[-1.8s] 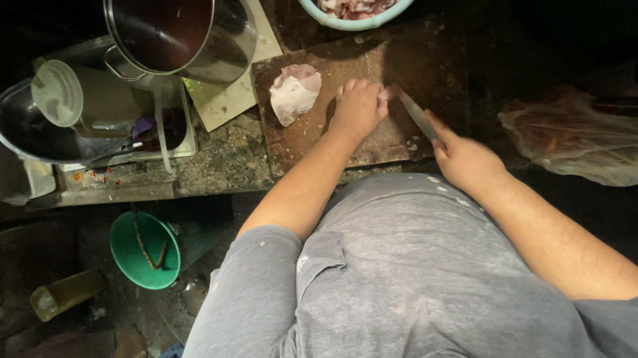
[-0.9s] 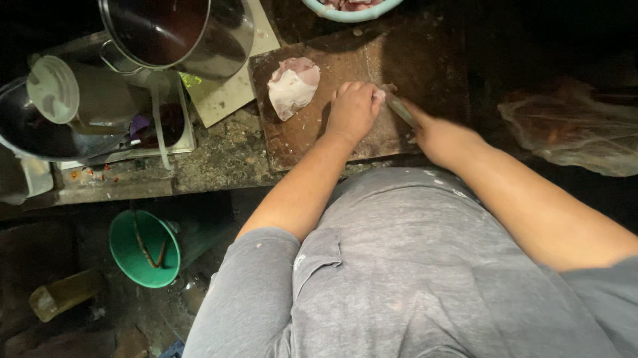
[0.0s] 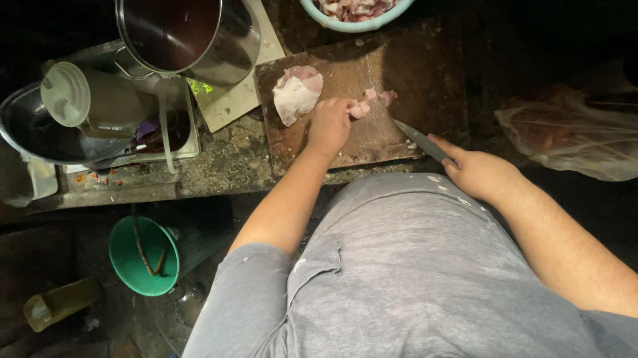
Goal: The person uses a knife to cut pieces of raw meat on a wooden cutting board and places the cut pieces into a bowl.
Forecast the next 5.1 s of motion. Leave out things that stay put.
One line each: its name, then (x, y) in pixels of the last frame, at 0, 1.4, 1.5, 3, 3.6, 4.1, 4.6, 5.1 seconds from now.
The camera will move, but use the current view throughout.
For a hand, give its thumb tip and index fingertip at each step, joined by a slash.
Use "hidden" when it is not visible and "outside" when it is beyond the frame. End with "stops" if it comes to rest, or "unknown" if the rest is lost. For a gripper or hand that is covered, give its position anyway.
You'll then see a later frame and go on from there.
kitchen knife with blue handle: (431, 148) (412, 113) (411, 117) (384, 126) (393, 129) (399, 121) (397, 128) (391, 137)
small pieces of raw meat: (365, 103) (368, 99) (368, 99) (370, 101) (372, 101) (376, 95) (373, 99) (372, 100)
left hand: (346, 113)/(352, 102) (352, 129)/(357, 117) (355, 126)/(354, 117) (352, 126)/(351, 118) (352, 126)/(351, 119) (363, 116)/(365, 110) (353, 120)/(350, 116) (349, 122)/(347, 118)
right hand: (445, 163)/(431, 135) (420, 134)/(425, 122) (419, 139)/(421, 122) (400, 135)/(400, 129) (409, 137)/(406, 133) (413, 136)/(413, 132) (415, 142)/(412, 133) (406, 143)/(404, 134)

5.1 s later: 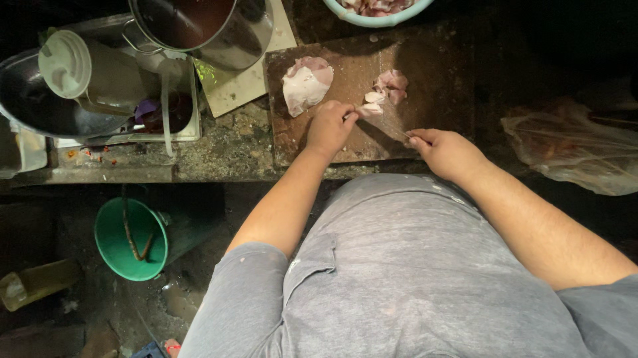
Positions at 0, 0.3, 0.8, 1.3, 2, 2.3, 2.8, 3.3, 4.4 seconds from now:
kitchen knife with blue handle: (397, 134) (396, 133) (383, 117) (406, 131) (396, 136) (393, 136) (389, 135) (398, 145) (443, 144)
left hand: (355, 117)/(353, 113) (356, 116)/(357, 110) (354, 117)/(356, 112) (357, 120)/(352, 116) (360, 121)/(356, 120) (360, 122)/(355, 120) (358, 123)/(353, 121) (348, 129)/(347, 122) (363, 119)/(363, 110)
right hand: (412, 142)/(410, 133) (410, 142)/(410, 132) (395, 130)/(392, 121) (424, 137)/(427, 144) (411, 146)/(417, 151) (407, 147)/(416, 151) (402, 144)/(410, 149) (418, 152)/(427, 156) (457, 155)/(463, 159)

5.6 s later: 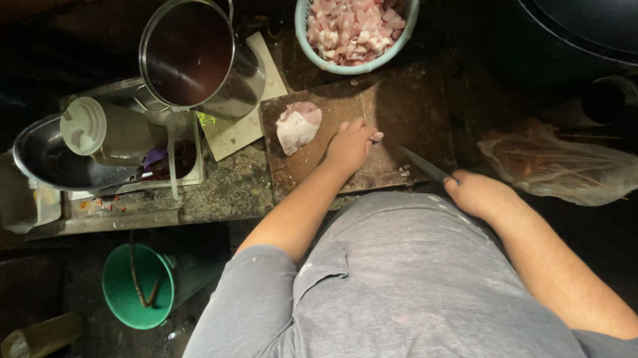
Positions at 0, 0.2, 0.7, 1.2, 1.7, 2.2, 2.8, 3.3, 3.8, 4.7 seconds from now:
small pieces of raw meat: (376, 137) (370, 135) (368, 148) (368, 148) (368, 147) (345, 135) hidden hidden hidden hidden
left hand: (366, 144)/(378, 135) (363, 142)/(373, 123) (363, 157)/(374, 142) (361, 155)/(373, 143) (361, 154)/(373, 143) (351, 134)/(350, 118) (347, 1)/outside (378, 52)/outside outside (343, 53)/(349, 30)

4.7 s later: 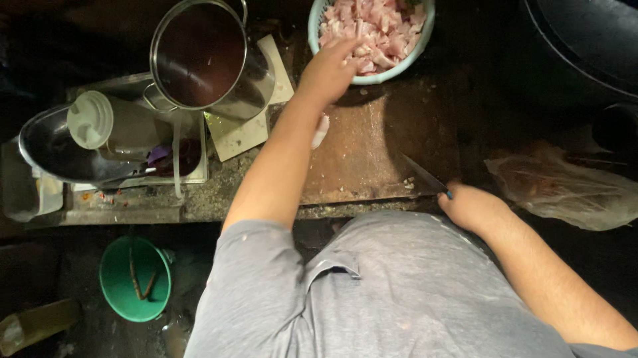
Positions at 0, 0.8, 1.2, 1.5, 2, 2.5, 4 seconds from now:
kitchen knife with blue handle: (434, 181) (432, 180) (431, 179) (429, 177) (427, 177) (431, 182) (419, 179)
large chunk of raw meat with white fat: (320, 130) (305, 133) (345, 162) (341, 156) (344, 160) stops
left hand: (354, 62)/(361, 39) (320, 140)/(307, 113) (348, 168)/(356, 148) (343, 150)/(327, 134) (346, 141)/(347, 132) (344, 166)/(334, 138) (343, 175)/(342, 158)
right hand: (440, 196)/(450, 193) (440, 197)/(451, 191) (437, 194)/(447, 184) (435, 194)/(445, 187) (434, 195)/(444, 189) (438, 198)/(447, 191) (427, 193)/(437, 182)

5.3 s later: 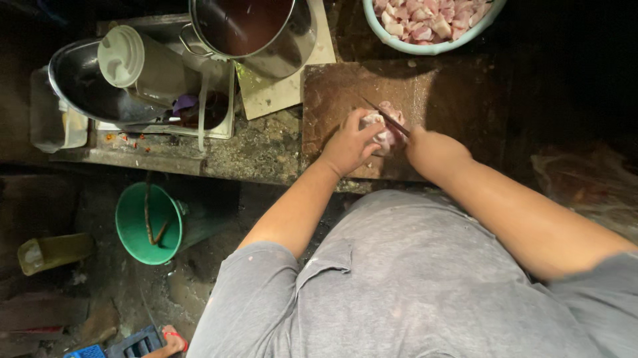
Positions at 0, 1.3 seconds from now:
kitchen knife with blue handle: (397, 126) (463, 141)
large chunk of raw meat with white fat: (382, 128) (342, 109)
left hand: (377, 149)/(383, 129) (395, 133)/(410, 121)
right hand: (412, 143)/(419, 144) (471, 163)/(479, 162)

